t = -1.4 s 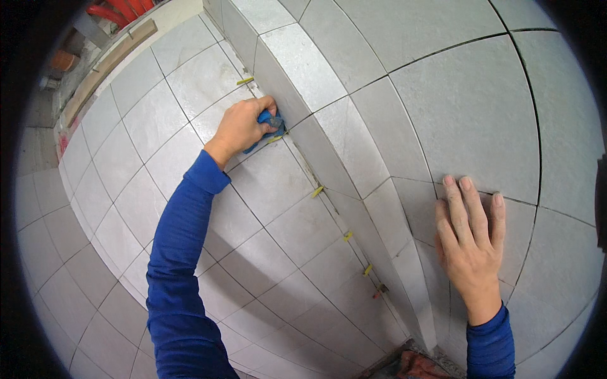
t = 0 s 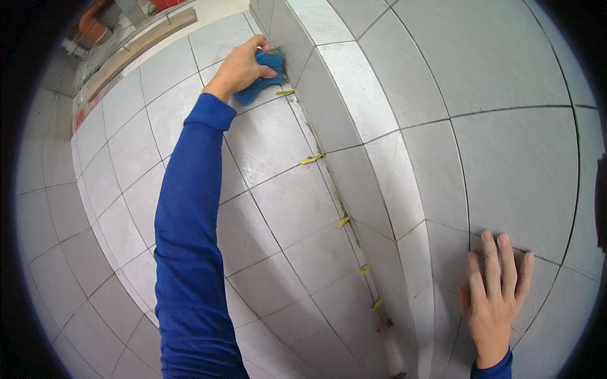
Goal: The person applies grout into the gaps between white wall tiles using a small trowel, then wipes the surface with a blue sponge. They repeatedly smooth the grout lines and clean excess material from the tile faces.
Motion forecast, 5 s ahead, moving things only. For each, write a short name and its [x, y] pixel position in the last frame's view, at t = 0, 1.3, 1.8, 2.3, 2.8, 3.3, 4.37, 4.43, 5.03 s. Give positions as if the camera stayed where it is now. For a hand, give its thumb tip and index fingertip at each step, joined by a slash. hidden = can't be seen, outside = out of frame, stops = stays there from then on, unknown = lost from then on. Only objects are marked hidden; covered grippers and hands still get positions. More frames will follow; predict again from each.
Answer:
blue sponge: [265, 74] outside [227, 26] [253, 21] [252, 91] [275, 161] [258, 20] [264, 17] [303, 66]
left hand: [272, 77]/[266, 52] outside [219, 23]/[204, 17] [248, 14]/[244, 11] [251, 95]/[242, 90] [294, 263]/[292, 223] [331, 328]/[336, 319] [333, 327]/[340, 318] [325, 323]/[333, 316]
right hand: [474, 275]/[476, 262] [460, 256]/[467, 248] [455, 257]/[461, 250] [460, 263]/[465, 254] [443, 248]/[444, 235] [304, 162]/[241, 141] [265, 27]/[264, 15] [251, 20]/[246, 7] [307, 72]/[313, 63]

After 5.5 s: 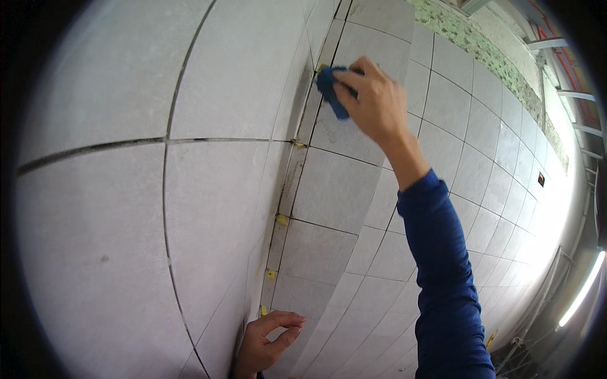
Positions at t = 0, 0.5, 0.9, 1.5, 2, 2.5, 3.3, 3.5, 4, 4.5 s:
blue sponge: [333, 89] [353, 89] [333, 86] [322, 104] [328, 95] [317, 160] [303, 210] [317, 162] [292, 215] [296, 239]
left hand: [296, 331]/[300, 323] [293, 327]/[297, 320] [293, 329]/[298, 320] [297, 334]/[301, 325] [296, 330]/[299, 323] [296, 331]/[299, 324] [296, 331]/[300, 323] [297, 330]/[300, 323] [295, 333]/[299, 324] [317, 361]/[322, 349]
right hand: [339, 87]/[339, 78] [354, 86]/[358, 75] [329, 92]/[338, 77] [328, 119]/[329, 107] [335, 101]/[332, 84] [328, 173]/[323, 160] [313, 205]/[309, 193] [324, 174]/[320, 161] [303, 225]/[298, 213] [302, 248]/[302, 237]

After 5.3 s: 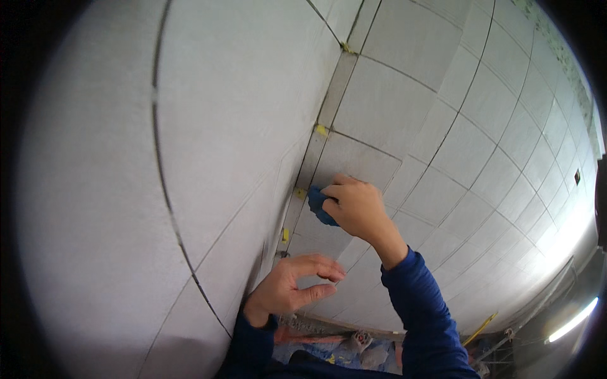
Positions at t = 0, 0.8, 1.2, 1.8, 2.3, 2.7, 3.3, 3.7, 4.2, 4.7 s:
blue sponge: [321, 205] [331, 214] [349, 137] [337, 138] [441, 160] [332, 238] [390, 109] outside outside [452, 173]
left hand: [334, 292]/[339, 279] [331, 322]/[345, 306] [333, 317]/[349, 292] [337, 311]/[345, 286] [334, 292]/[340, 265] [319, 258]/[304, 226] [314, 256]/[315, 239] [314, 265]/[316, 254] [311, 276]/[313, 255] [346, 145]/[355, 128]
right hand: [332, 194]/[330, 184] [343, 207]/[339, 196] [355, 146]/[347, 127] [340, 153]/[340, 142] [450, 169]/[455, 139] [356, 246]/[354, 209] [399, 129]/[387, 102] outside outside [444, 197]/[455, 172]

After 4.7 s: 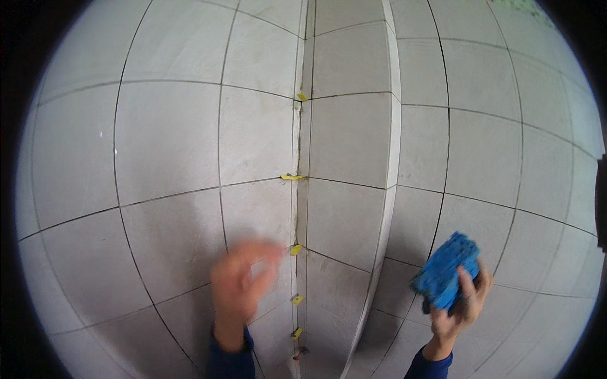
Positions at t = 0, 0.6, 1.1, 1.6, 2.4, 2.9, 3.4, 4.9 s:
blue sponge: [447, 272] [411, 294] [409, 296] stops
left hand: [270, 265]/[276, 251] [286, 36]/[292, 31] [285, 33]/[293, 30] [284, 30]/[291, 30] [290, 30]/[277, 21] [304, 27]/[280, 17] [305, 26]/[280, 15] [296, 35]/[285, 28]
right hand: [430, 304]/[456, 268] [405, 327]/[413, 301] [402, 328]/[414, 302] [404, 330]/[416, 301] [404, 332]/[414, 306] stops

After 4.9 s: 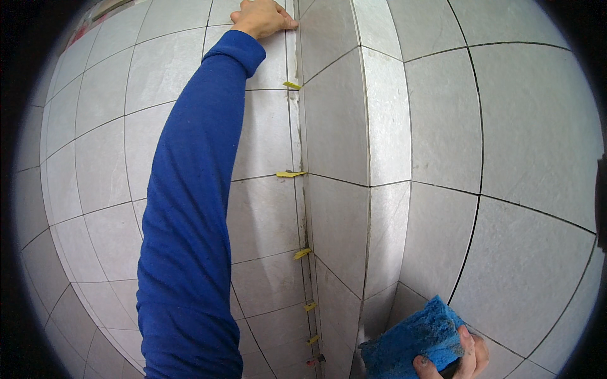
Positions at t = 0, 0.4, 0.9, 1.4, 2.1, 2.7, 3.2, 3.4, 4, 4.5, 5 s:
left hand: [294, 25]/[283, 21] [294, 23]/[283, 20] [294, 21]/[285, 20] [278, 16]/[279, 9] [283, 14]/outside [283, 14]/outside [281, 16]/outside [284, 18]/outside stops
right hand: outside/[413, 360] outside/[413, 361] outside/[414, 360] outside/[401, 365] outside/[393, 367] stops

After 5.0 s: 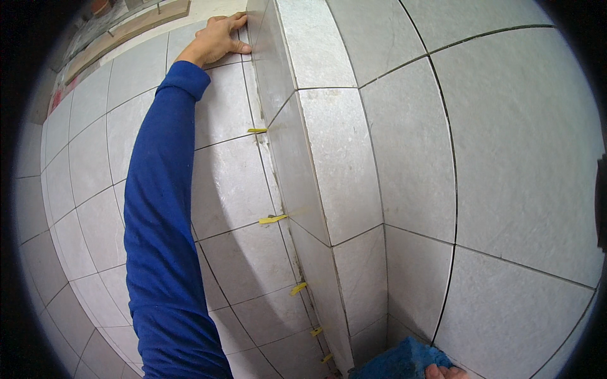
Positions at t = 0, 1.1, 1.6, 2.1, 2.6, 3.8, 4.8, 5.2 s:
blue sponge: [402, 363] [402, 363] [402, 363] [400, 366] [395, 376] outside stops
left hand: [247, 50]/[244, 16] [246, 48]/[244, 16] [243, 49]/[242, 19] [244, 47]/[242, 20] [248, 70]/[247, 58] [248, 68]/[252, 55] [248, 66]/[253, 53] [236, 120]/[234, 104]

